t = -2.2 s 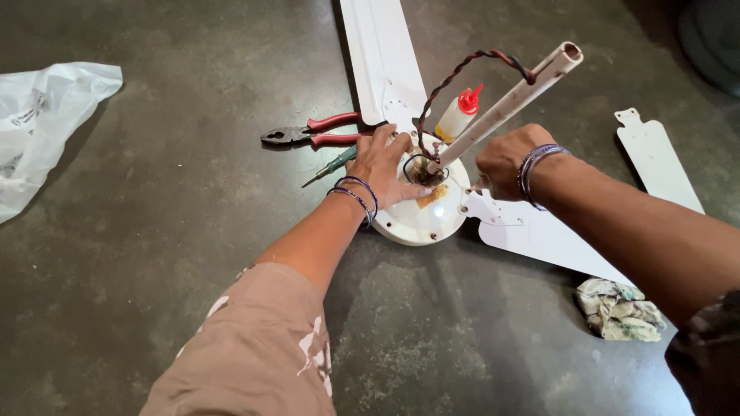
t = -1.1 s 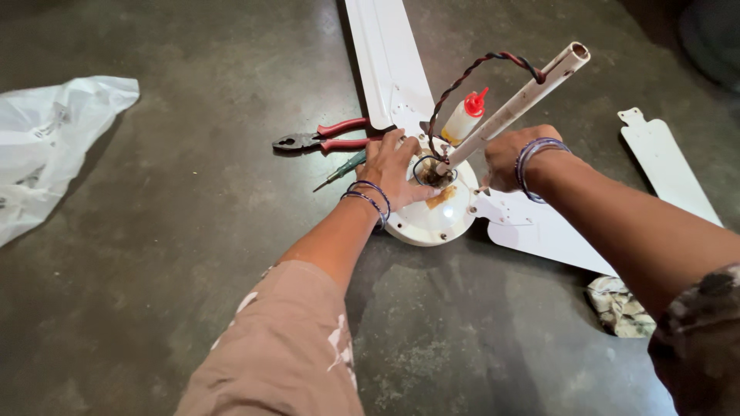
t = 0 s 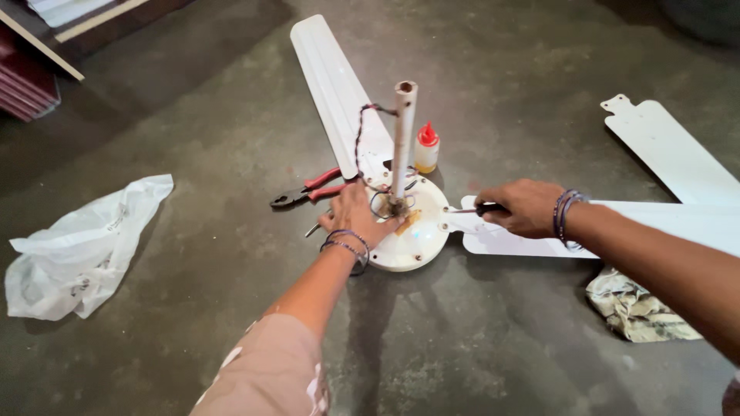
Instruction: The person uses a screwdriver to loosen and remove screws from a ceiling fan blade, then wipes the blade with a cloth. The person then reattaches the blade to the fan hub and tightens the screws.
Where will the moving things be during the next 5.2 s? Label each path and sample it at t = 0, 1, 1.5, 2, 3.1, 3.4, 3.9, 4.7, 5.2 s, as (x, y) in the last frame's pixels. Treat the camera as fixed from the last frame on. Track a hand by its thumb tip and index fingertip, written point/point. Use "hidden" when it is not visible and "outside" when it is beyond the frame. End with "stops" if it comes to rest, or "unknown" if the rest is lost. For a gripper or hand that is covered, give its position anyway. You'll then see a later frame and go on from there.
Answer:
white ceiling fan with downrod: (397, 217) (409, 214) (426, 214) (396, 219) (404, 219) (404, 219) (428, 212) (393, 219) (378, 213)
black-handled screwdriver: (486, 209) (493, 172) (439, 200) (444, 213) (459, 198) (454, 200) (454, 202) hidden hidden
left hand: (402, 225)/(360, 185) (408, 229)/(353, 215) (453, 214)/(432, 194) (459, 220)/(446, 206) (479, 204)/(455, 193) (474, 209)/(446, 186) (470, 218)/(451, 186) (375, 217)/(347, 179) (393, 192)/(389, 175)
right hand: (485, 220)/(480, 207) (480, 177)/(489, 169) (467, 201)/(460, 188) (492, 207)/(492, 210) (493, 208)/(496, 212) (493, 209)/(495, 210) (495, 188)/(484, 174) (454, 216)/(441, 217) (433, 213)/(431, 210)

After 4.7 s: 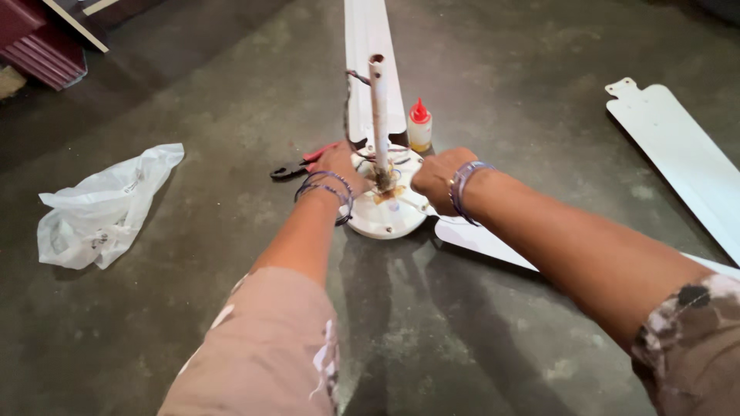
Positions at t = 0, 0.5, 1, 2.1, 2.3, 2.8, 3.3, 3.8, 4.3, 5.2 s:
white ceiling fan with downrod: (385, 192) (368, 184) (354, 180) (345, 184) (343, 182) (347, 179) (355, 180) stops
black-handled screwdriver: hidden hidden (412, 190) (411, 197) (418, 196) (416, 196) (420, 189) (425, 182) stops
left hand: (369, 189)/(346, 150) (387, 166)/(386, 148) (380, 161)/(385, 144) (369, 171)/(378, 154) (368, 171)/(375, 154) (371, 167)/(376, 155) (380, 167)/(382, 154) stops
right hand: (441, 192)/(429, 193) (420, 188)/(420, 185) (421, 190)/(420, 187) (413, 198)/(421, 186) (416, 199)/(428, 186) (413, 199)/(434, 185) (410, 192)/(412, 182) (425, 193)/(431, 178) (417, 196)/(424, 181) (417, 193)/(428, 175)

